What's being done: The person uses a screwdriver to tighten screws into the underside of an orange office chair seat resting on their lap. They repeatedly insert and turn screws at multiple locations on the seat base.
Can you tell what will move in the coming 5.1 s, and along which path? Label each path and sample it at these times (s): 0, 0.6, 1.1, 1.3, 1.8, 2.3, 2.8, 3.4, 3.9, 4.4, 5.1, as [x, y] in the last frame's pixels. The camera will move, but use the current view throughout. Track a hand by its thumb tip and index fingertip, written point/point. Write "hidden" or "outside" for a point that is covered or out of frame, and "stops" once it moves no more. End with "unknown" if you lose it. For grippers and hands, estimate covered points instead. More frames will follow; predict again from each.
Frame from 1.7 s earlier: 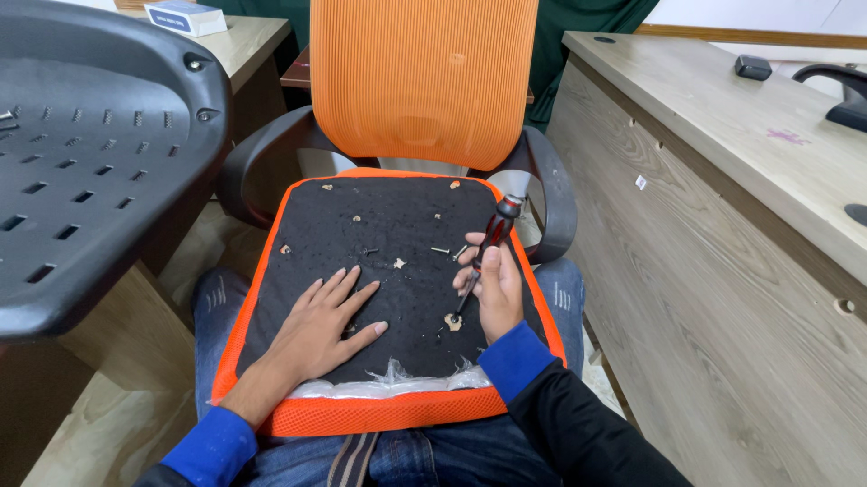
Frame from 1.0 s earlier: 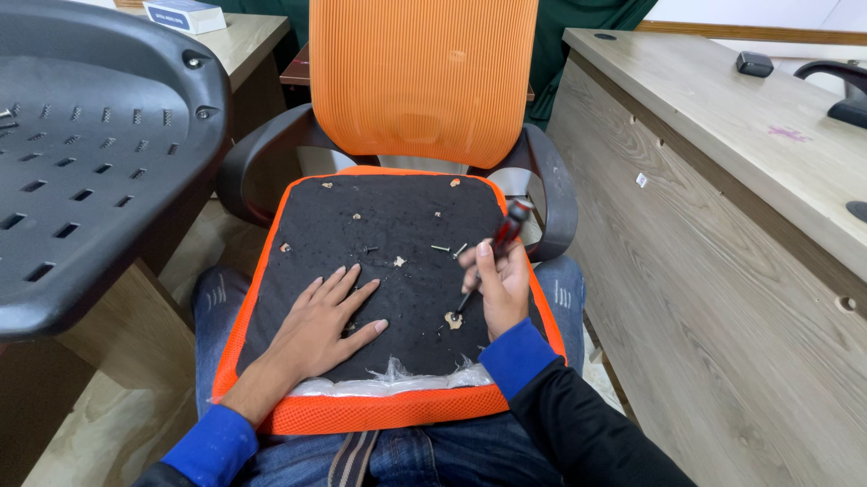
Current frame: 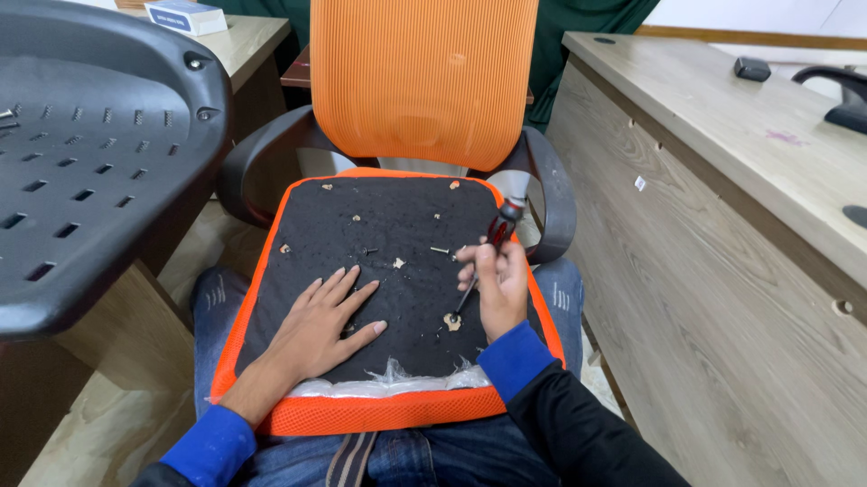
right hand: [491, 246]/[482, 240] [496, 240]/[488, 243] [489, 245]/[485, 241] [510, 243]/[487, 240] [506, 242]/[489, 244] [505, 242]/[487, 243] [502, 241]/[492, 241] [512, 239]/[492, 236] [513, 244]/[484, 235] [516, 247]/[485, 238] [493, 242]/[487, 239]

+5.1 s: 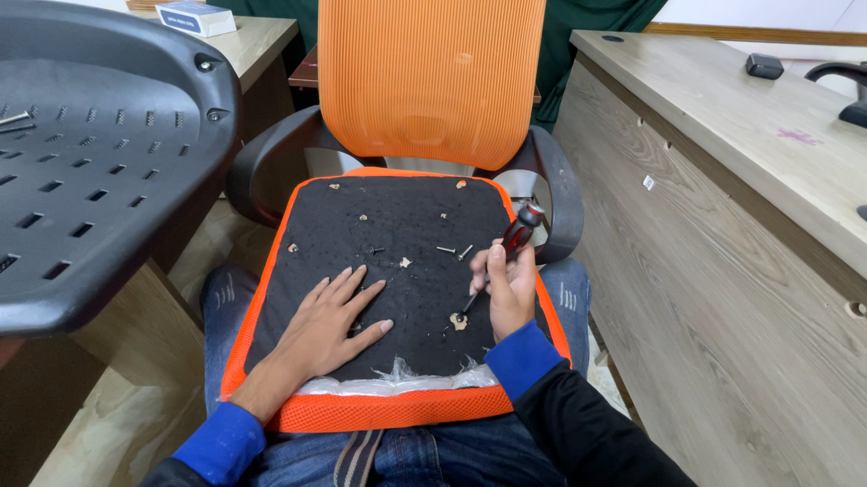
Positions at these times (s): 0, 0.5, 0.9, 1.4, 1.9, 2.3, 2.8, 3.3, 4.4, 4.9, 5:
left hand: [386, 327]/[378, 283] [386, 327]/[378, 284] [385, 328]/[377, 283] [384, 328]/[376, 283] [384, 329]/[376, 284] [384, 329]/[375, 285] [383, 328]/[374, 284] [387, 329]/[378, 284] [369, 305]/[349, 269] [373, 313]/[371, 274] [381, 317]/[379, 275]
right hand: [498, 243]/[492, 239] [506, 240]/[490, 238] [498, 243]/[489, 243] [499, 243]/[494, 239] [495, 246]/[491, 243] [494, 249]/[483, 244] [498, 246]/[484, 238] [494, 247]/[487, 240] [520, 244]/[494, 236] [516, 247]/[491, 235] [500, 248]/[486, 238]

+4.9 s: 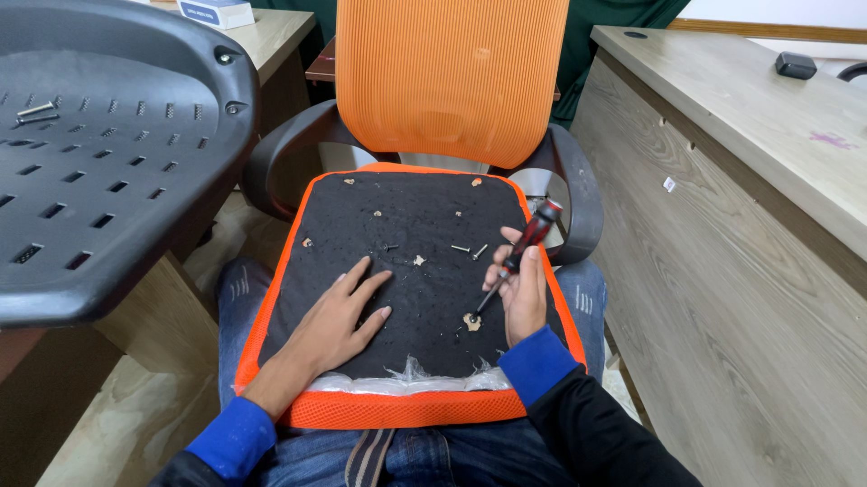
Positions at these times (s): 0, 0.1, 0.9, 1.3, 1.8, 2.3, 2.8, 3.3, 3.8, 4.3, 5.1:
left hand: [386, 312]/[385, 272] [394, 316]/[393, 274] [369, 304]/[380, 273] [371, 300]/[364, 296] [386, 311]/[378, 267] [387, 311]/[382, 277] stops
right hand: [533, 249]/[507, 236] [517, 249]/[502, 239] [536, 247]/[514, 237] [525, 246]/[508, 235] [533, 246]/[508, 236] [532, 246]/[510, 239] [529, 248]/[504, 238] [533, 247]/[505, 240] [536, 249]/[513, 234] [531, 250]/[509, 232] [508, 247]/[503, 243]

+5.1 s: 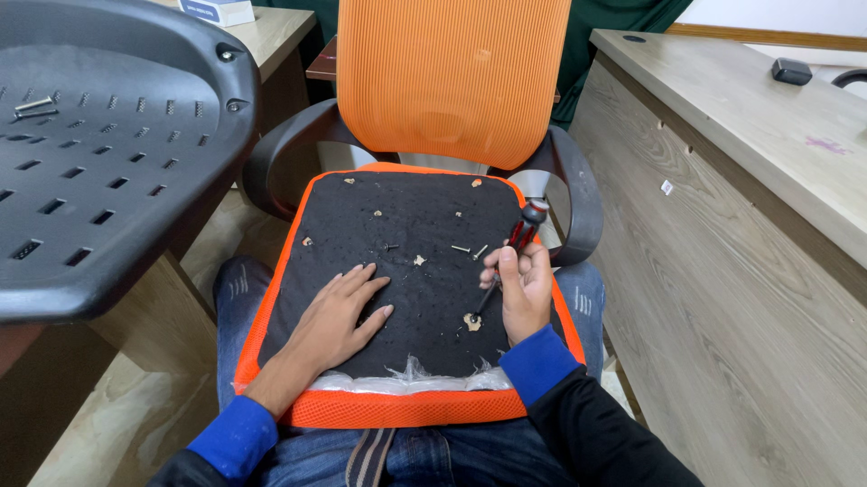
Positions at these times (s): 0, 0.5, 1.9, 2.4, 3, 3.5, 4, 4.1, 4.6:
right hand: [510, 248]/[505, 243] [515, 249]/[508, 243] [532, 249]/[503, 235] [538, 247]/[510, 238] [529, 250]/[504, 240] [518, 252]/[503, 241] stops

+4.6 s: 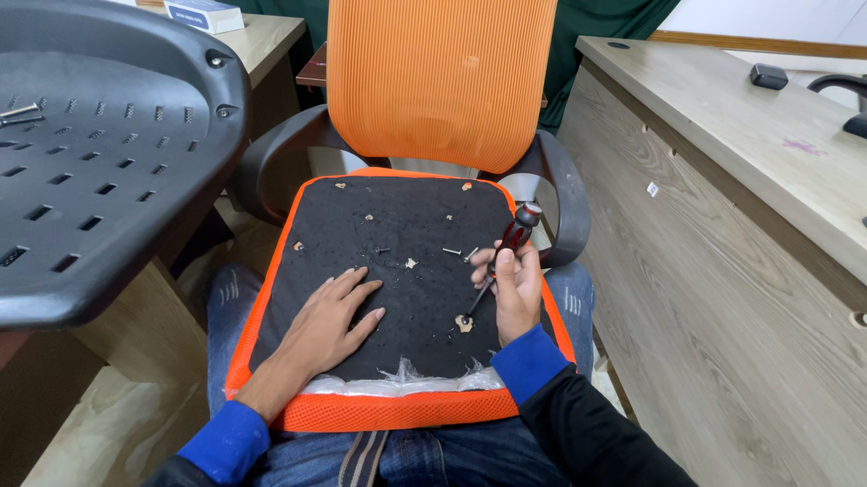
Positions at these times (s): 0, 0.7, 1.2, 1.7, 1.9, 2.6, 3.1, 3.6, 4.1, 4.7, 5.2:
red and black screwdriver: [501, 256] [508, 257] [508, 256] [505, 257] [516, 267] [510, 258] [509, 258] [512, 258] stops
right hand: [507, 252]/[497, 246] [523, 251]/[495, 242] [524, 251]/[493, 241] [519, 253]/[493, 243] [502, 251]/[499, 252] [526, 251]/[499, 241] [526, 251]/[500, 242] [525, 250]/[504, 240] [528, 248]/[501, 240] [536, 249]/[508, 242] [511, 248]/[507, 243]

